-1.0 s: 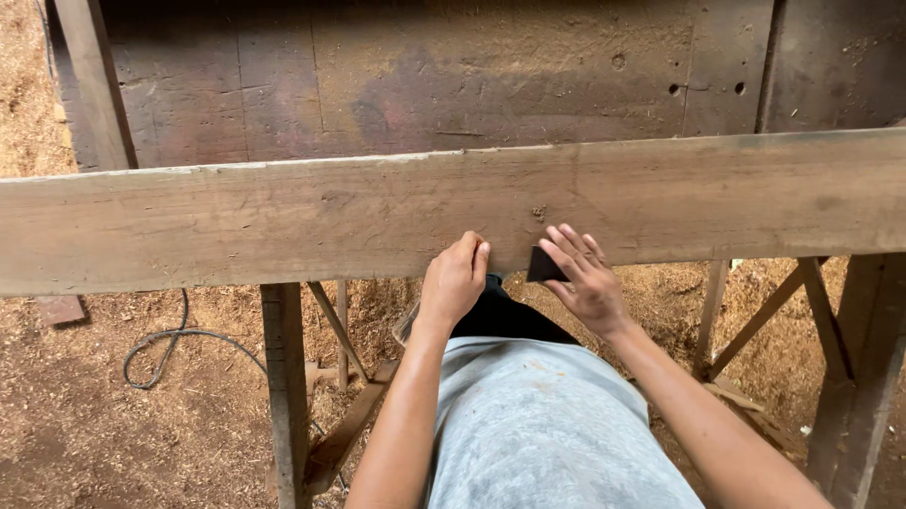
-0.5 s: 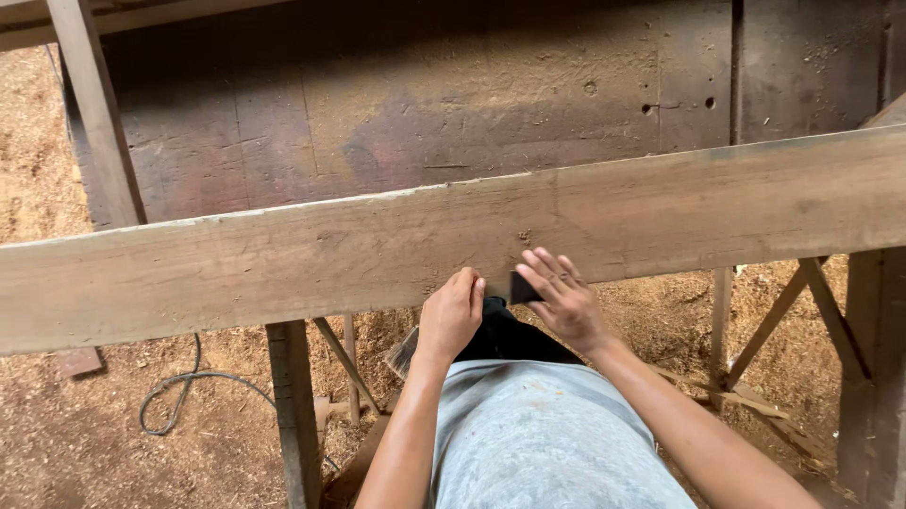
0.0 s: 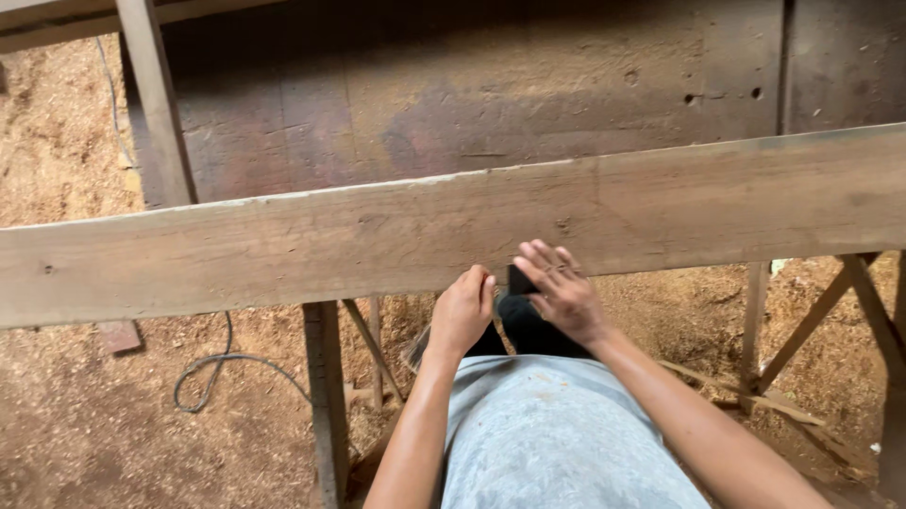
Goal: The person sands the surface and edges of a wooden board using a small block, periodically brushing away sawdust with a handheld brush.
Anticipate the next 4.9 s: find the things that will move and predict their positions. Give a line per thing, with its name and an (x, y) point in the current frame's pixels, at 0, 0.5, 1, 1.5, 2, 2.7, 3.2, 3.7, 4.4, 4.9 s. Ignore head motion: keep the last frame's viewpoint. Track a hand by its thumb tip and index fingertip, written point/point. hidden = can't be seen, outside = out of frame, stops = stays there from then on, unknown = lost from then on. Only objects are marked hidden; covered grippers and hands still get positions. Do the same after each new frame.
small black sanding block: (522, 280) (548, 286) (563, 285) (540, 294) (599, 281) (676, 280) (730, 279) (807, 263) (807, 261) (883, 248)
handheld paintbrush with orange handle: (420, 346) (407, 349) (408, 353) (440, 358) (486, 343) (561, 335) (632, 352) (646, 343) (701, 324) (744, 310)
left hand: (494, 280)/(488, 281) (483, 283)/(476, 286) (496, 292)/(485, 296) (524, 296)/(515, 298) (574, 284)/(562, 288) (659, 283)/(647, 286) (706, 278)/(693, 283) (704, 265)/(691, 272) (784, 256)/(766, 261) (823, 246)/(804, 253)
right hand: (541, 304)/(529, 264) (539, 302)/(534, 261) (552, 301)/(550, 257) (550, 306)/(547, 273) (606, 301)/(608, 256) (688, 300)/(691, 258) (731, 299)/(737, 258) (797, 284)/(809, 234) (818, 284)/(822, 239) (884, 273)/(892, 228)

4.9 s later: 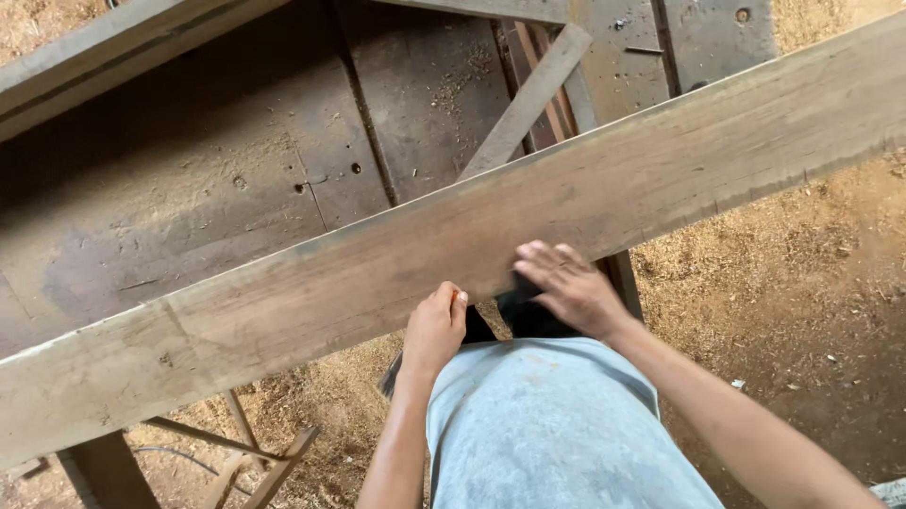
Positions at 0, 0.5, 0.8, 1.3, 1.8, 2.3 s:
small black sanding block: (528, 281) (562, 278) (542, 287) (553, 286) (543, 275) (541, 240)
handheld paintbrush with orange handle: (394, 375) (408, 375) (412, 372) (425, 379) (377, 393) (369, 367)
left hand: (462, 296)/(458, 301) (478, 296)/(474, 300) (486, 296)/(480, 300) (498, 298)/(490, 303) (440, 310)/(437, 314) (445, 296)/(443, 300)
right hand: (540, 301)/(522, 266) (557, 294)/(547, 254) (551, 299)/(535, 264) (557, 300)/(543, 261) (535, 299)/(523, 258) (536, 260)/(540, 251)

